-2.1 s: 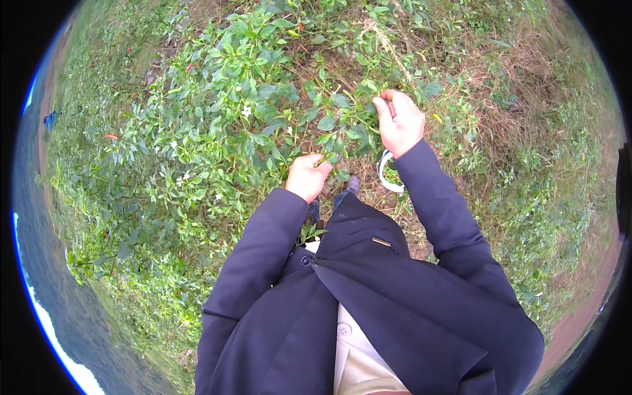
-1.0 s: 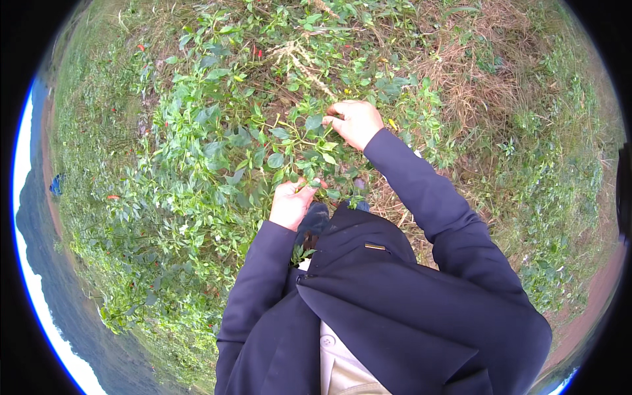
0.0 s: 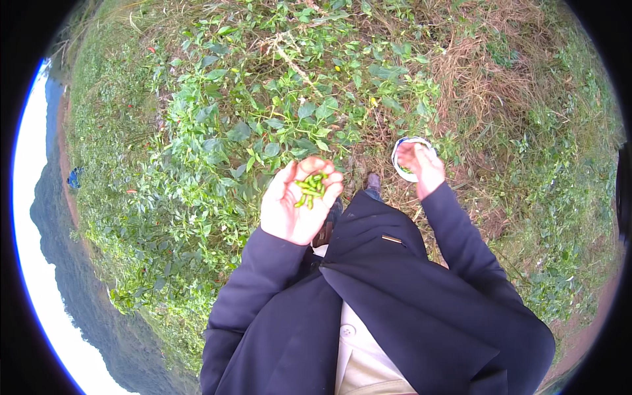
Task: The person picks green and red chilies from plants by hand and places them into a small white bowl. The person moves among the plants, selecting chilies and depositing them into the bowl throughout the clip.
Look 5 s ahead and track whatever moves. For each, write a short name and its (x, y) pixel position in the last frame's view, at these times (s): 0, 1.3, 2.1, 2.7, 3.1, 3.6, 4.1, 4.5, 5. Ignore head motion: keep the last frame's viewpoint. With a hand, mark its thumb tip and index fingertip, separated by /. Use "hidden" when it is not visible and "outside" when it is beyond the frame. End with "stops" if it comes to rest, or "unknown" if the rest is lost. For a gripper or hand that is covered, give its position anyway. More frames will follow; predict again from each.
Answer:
leafy chili plant branch: hidden (209, 113) (209, 113) (214, 104) (214, 104) (200, 131) (197, 102) (197, 102) (186, 121)
left hand: (288, 163)/(318, 164) (247, 226)/(238, 210) (210, 247)/(224, 238) (215, 215)/(217, 205) (194, 133)/(187, 119) (167, 143)/(173, 133) (209, 154)/(208, 147) (183, 159)/(187, 151) (203, 152)/(192, 143)
right hand: (417, 148)/(406, 148) (424, 252)/(422, 239) (200, 150)/(191, 150) (225, 111)/(210, 106) (207, 99)/(209, 100) (193, 138)/(184, 123) (204, 150)/(203, 144) (259, 115)/(256, 122) (251, 90)/(254, 90)

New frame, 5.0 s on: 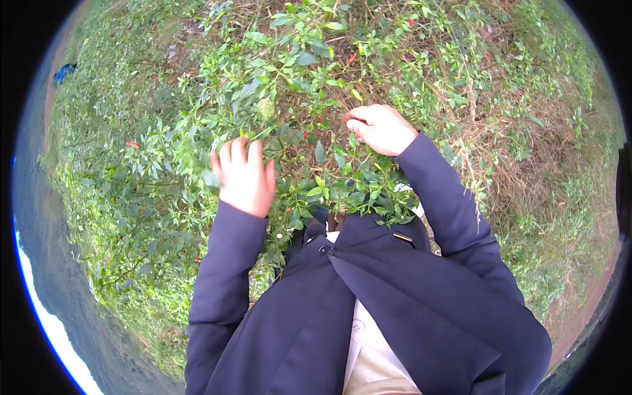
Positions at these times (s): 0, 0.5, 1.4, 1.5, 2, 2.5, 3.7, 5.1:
handful of green and red chilies: hidden hidden (237, 177) (236, 180) (245, 162) hidden hidden hidden
leafy chili plant branch: (259, 114) (269, 141) (246, 169) (246, 173) (243, 182) (248, 184) (272, 105) (286, 116)
left hand: (266, 162)/(258, 146) (250, 223)/(243, 202) (238, 186)/(232, 181) (238, 187)/(232, 182) (234, 188)/(230, 185) (237, 196)/(231, 192) (229, 118)/(245, 120) (270, 90)/(260, 80)
right hand: (351, 124)/(348, 119) (288, 171)/(292, 165) (235, 174)/(235, 174) (234, 174)/(234, 174) (247, 152)/(242, 162) (262, 188)/(264, 183) (316, 107)/(305, 90) (291, 127)/(295, 115)

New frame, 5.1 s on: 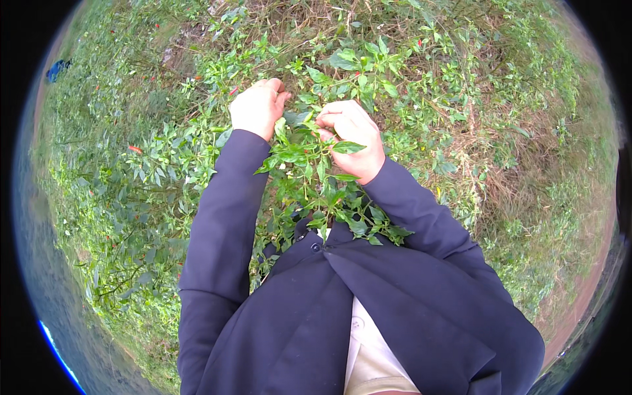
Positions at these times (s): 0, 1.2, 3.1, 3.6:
leafy chili plant branch: (316, 123) (324, 115) (334, 113) (331, 109)
left hand: (288, 98)/(278, 87) (318, 107)/(322, 114) (327, 115)/(326, 109) (322, 117)/(318, 114)
right hand: (318, 134)/(324, 123) (335, 122)/(336, 115) (332, 125)/(340, 111) (372, 112)/(355, 116)

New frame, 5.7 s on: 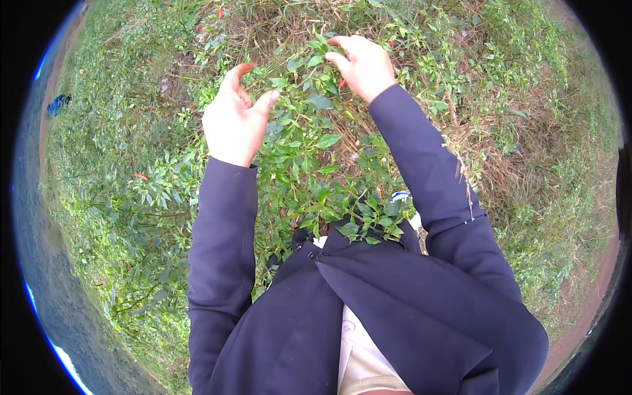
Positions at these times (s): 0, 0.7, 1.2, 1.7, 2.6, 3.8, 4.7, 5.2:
handful of green and red chilies: hidden hidden hidden hidden (391, 67) (413, 175) hidden hidden
leafy chili plant branch: (306, 79) (309, 71) (326, 80) (334, 79) (301, 85) (312, 110) stops
left hand: (275, 94)/(249, 75) (305, 52)/(300, 67) (298, 64)/(304, 76) (324, 80)/(327, 66) (291, 84)/(293, 80) (372, 147)/(374, 143) (359, 159)/(358, 155) (373, 171)/(371, 172)
right hand: (333, 54)/(336, 45) (313, 64)/(318, 61) (357, 63)/(361, 70) (340, 86)/(341, 86) (387, 54)/(382, 63) (404, 156)/(401, 178) (412, 148)/(405, 160) (380, 135)/(385, 131)

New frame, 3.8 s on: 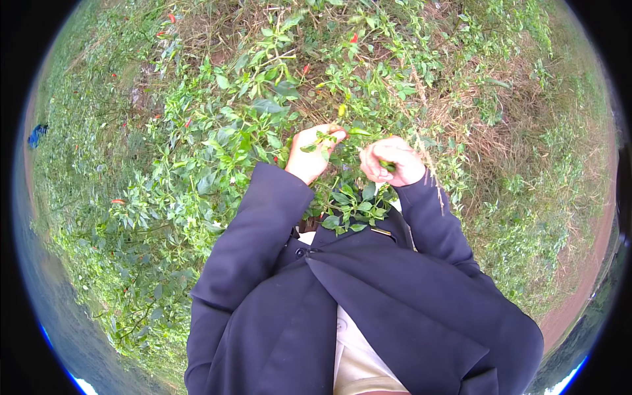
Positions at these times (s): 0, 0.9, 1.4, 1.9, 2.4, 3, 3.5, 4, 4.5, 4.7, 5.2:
handful of green and red chilies: (387, 165) hidden hidden (368, 107) (366, 121) (365, 141) (380, 85) (376, 90) (369, 97) (416, 175) hidden
left hand: (342, 137)/(344, 132) (330, 150)/(329, 146) (345, 162)/(343, 163) (347, 165)/(343, 167) (343, 163)/(342, 166) (338, 150)/(338, 148) (334, 146)/(339, 154) (334, 149)/(339, 156) (324, 141)/(317, 122) (291, 134)/(280, 116) (206, 145)/(199, 139)
right hand: (375, 145)/(375, 169) (385, 135)/(377, 148) (349, 123)/(355, 117) (351, 86)/(346, 98) (332, 104)/(343, 103) (341, 140)/(337, 135) (374, 61)/(362, 64) (363, 43)/(360, 51) (374, 80)/(362, 84) (419, 158)/(411, 164) (434, 206)/(426, 208)

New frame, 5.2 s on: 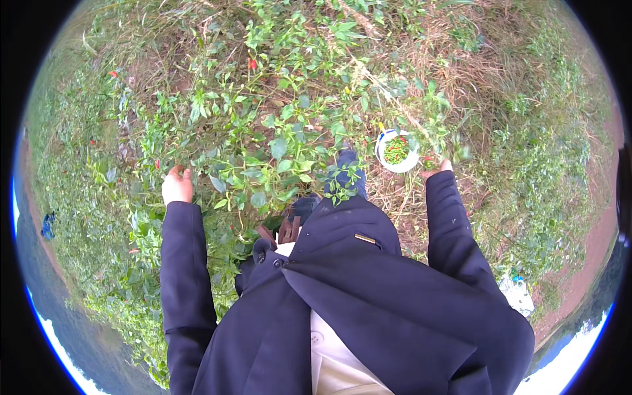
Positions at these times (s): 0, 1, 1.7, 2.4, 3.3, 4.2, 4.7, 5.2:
handful of green and red chilies: hidden hidden hidden (264, 183) (254, 151) (251, 153) (282, 130) (267, 138)
thin chili plant stem: hidden (244, 166) (265, 175) (246, 175) (241, 168) (236, 172) (258, 170) (243, 142)
left hand: (187, 170)/(180, 167) (242, 170)/(243, 173) (258, 195)/(257, 195) (254, 174)/(253, 165) (251, 176)/(260, 185) (248, 174)/(256, 186) (255, 177)/(253, 187) (232, 139)/(239, 141)
right hand: (443, 151)/(436, 156) (268, 143)/(273, 136) (269, 170)/(275, 182) (260, 186)/(259, 184) (244, 140)/(238, 146) (248, 144)/(251, 154) (271, 118)/(270, 126) (248, 122)/(248, 140)

